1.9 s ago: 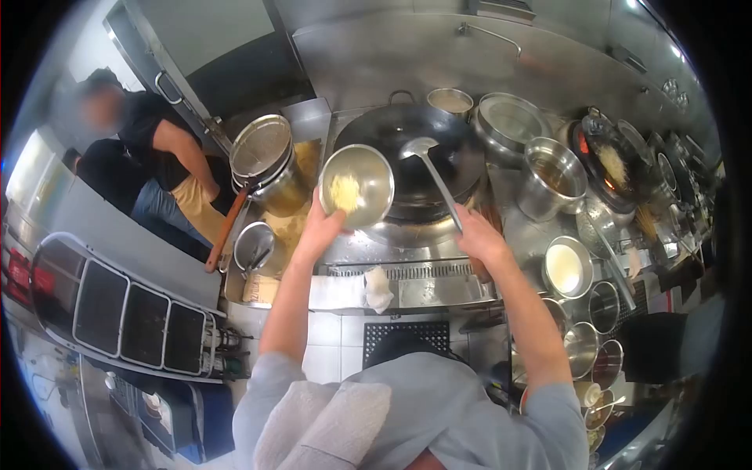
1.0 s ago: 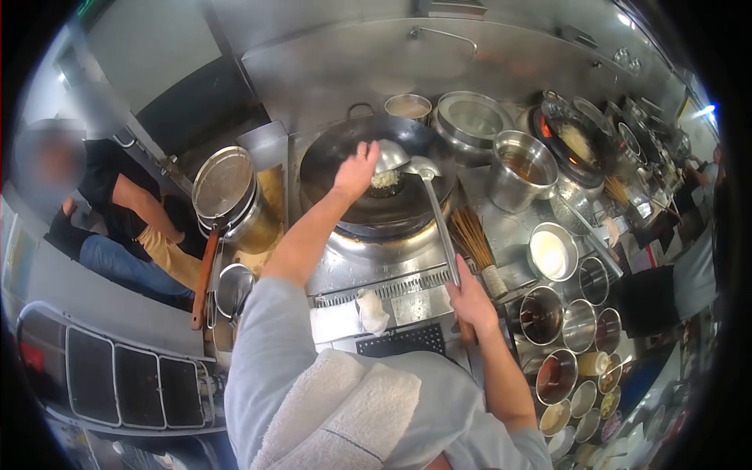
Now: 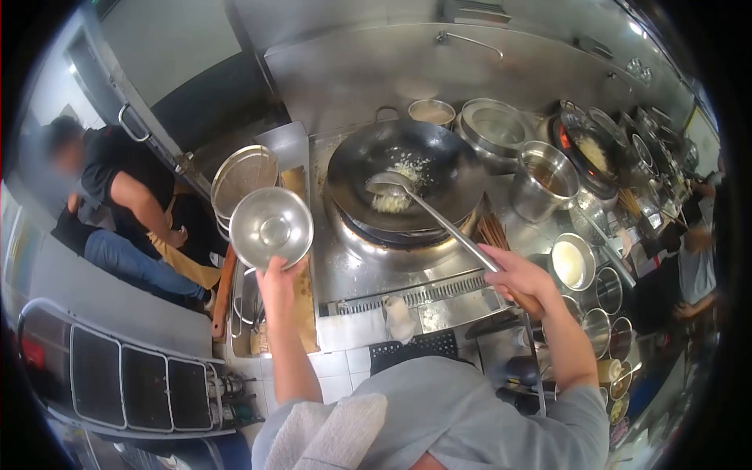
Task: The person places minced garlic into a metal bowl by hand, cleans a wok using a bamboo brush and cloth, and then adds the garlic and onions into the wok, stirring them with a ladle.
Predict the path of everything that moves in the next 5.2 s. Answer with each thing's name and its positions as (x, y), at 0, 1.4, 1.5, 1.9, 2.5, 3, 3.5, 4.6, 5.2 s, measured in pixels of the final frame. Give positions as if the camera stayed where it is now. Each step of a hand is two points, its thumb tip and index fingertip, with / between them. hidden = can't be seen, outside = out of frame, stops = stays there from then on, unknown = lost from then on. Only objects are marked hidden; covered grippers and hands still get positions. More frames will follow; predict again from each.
steel mixing bowl: (271, 229) (493, 301) (499, 308) (514, 318) (514, 321) (526, 314) (503, 306) (533, 321) (522, 326)
portion of minced garlic: (396, 194) (404, 180) stops
left hand: (284, 255)/(277, 242) (489, 341)/(487, 317) (489, 341)/(490, 334) (500, 350)/(502, 348) (501, 351)/(504, 351) (513, 345)/(514, 344) (491, 345)/(492, 333) (518, 352)/(519, 352) (515, 358)/(512, 344)
right hand: (489, 280)/(477, 249) (616, 435)/(623, 428) (614, 434)/(622, 425) (613, 432)/(621, 423) (618, 431)/(624, 424) (624, 431)/(626, 427) (629, 430)/(631, 427) (615, 433)/(619, 428) (624, 433)/(625, 430)

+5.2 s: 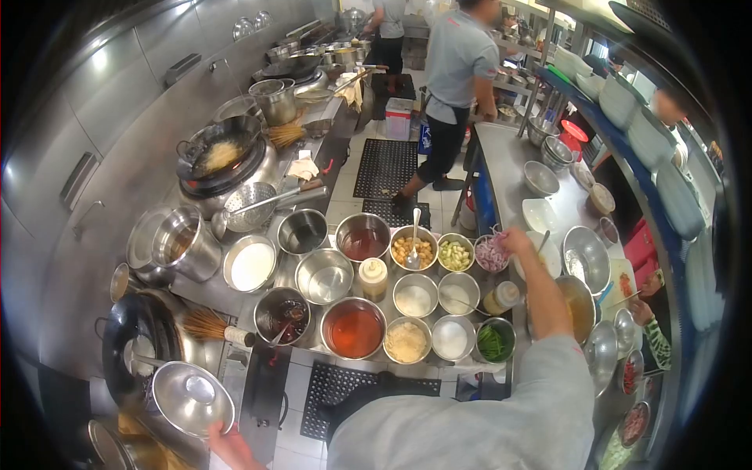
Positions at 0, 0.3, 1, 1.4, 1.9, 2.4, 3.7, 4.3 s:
steel mixing bowl: (193, 399) (191, 400) (174, 410) (175, 469) outside (200, 432) hidden hidden
handful of sliced red onion: (498, 242) (500, 240) (398, 187) (123, 301) (141, 366) stops
left hand: (214, 418)/(211, 408) (212, 423)/(213, 422) (190, 435)/(178, 422) outside outside (204, 455)/(192, 434) outside/(268, 452) outside
right hand: (499, 244)/(497, 242) (500, 242)/(497, 241) (411, 178)/(415, 183) (123, 294)/(125, 292) (135, 338)/(130, 335) (197, 442)/(198, 424) (318, 433)/(317, 422) (276, 337)/(278, 338)

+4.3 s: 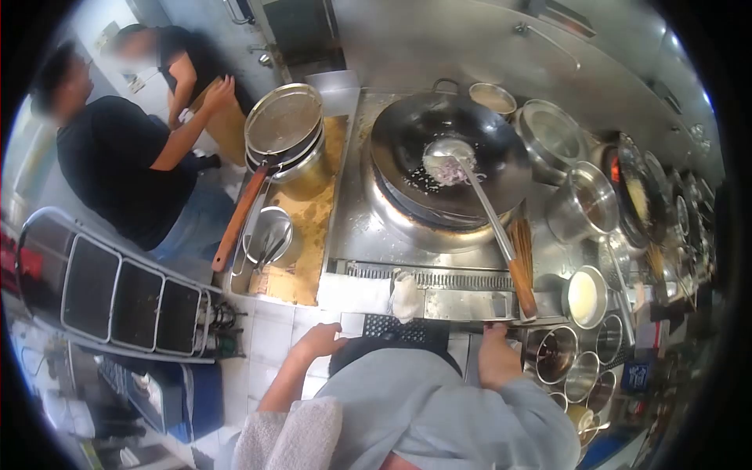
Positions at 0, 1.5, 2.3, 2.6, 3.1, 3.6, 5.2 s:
long metal ladle with wooden handle: (491, 216) (491, 216) (524, 227) (511, 193) (501, 224) (502, 225) (513, 190)
portion of minced garlic: (443, 167) (443, 167) (443, 167) (443, 156) (443, 169) (456, 155) (453, 160)
handful of sliced red onion: (450, 172) (450, 172) (450, 172) (445, 158) (449, 173) (462, 153) (454, 169)
left hand: (344, 342)/(339, 332) (344, 373)/(344, 370) (340, 377)/(341, 374) (358, 366)/(360, 363) (345, 371)/(347, 368) (349, 359)/(350, 356) (348, 368)/(349, 366)
right hand: (502, 313)/(499, 312) (482, 333)/(477, 340) (548, 280)/(550, 243) (509, 220)/(512, 200) (530, 266)/(518, 241) (527, 266)/(519, 237) (513, 227)/(517, 204)

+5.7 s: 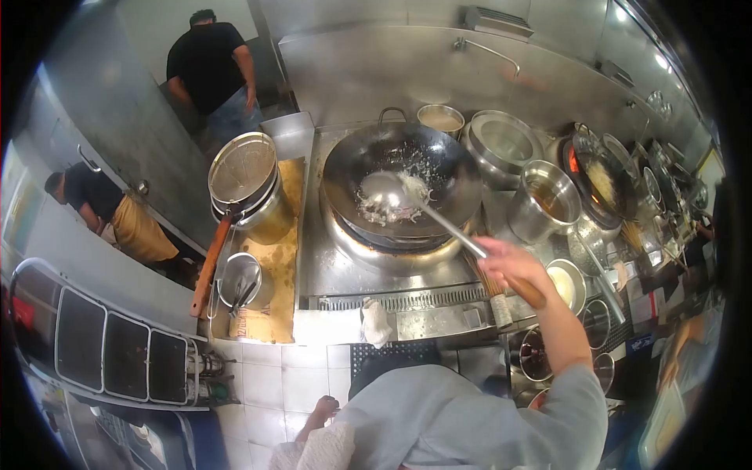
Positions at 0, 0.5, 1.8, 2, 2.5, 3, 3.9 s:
long metal ladle with wooden handle: (454, 231) (453, 239) (486, 249) (473, 214) (438, 230) (454, 227) (455, 244)
portion of minced garlic: (396, 197) (402, 189) (394, 187) (392, 189) (396, 194) (422, 168) (436, 198)
handful of sliced red onion: (394, 208) (396, 200) (393, 190) (394, 189) (395, 198) (422, 171) hidden
left hand: (338, 404)/(334, 396) (337, 399)/(336, 395) (343, 399)/(342, 396) (352, 390)/(352, 388) (423, 366)/(424, 362) (458, 372)/(460, 369) (482, 361)/(487, 345)
right hand: (481, 263)/(469, 239) (489, 282)/(477, 254) (524, 289)/(513, 253) (488, 249)/(485, 223) (463, 267)/(451, 243) (475, 257)/(465, 233) (457, 287)/(458, 256)

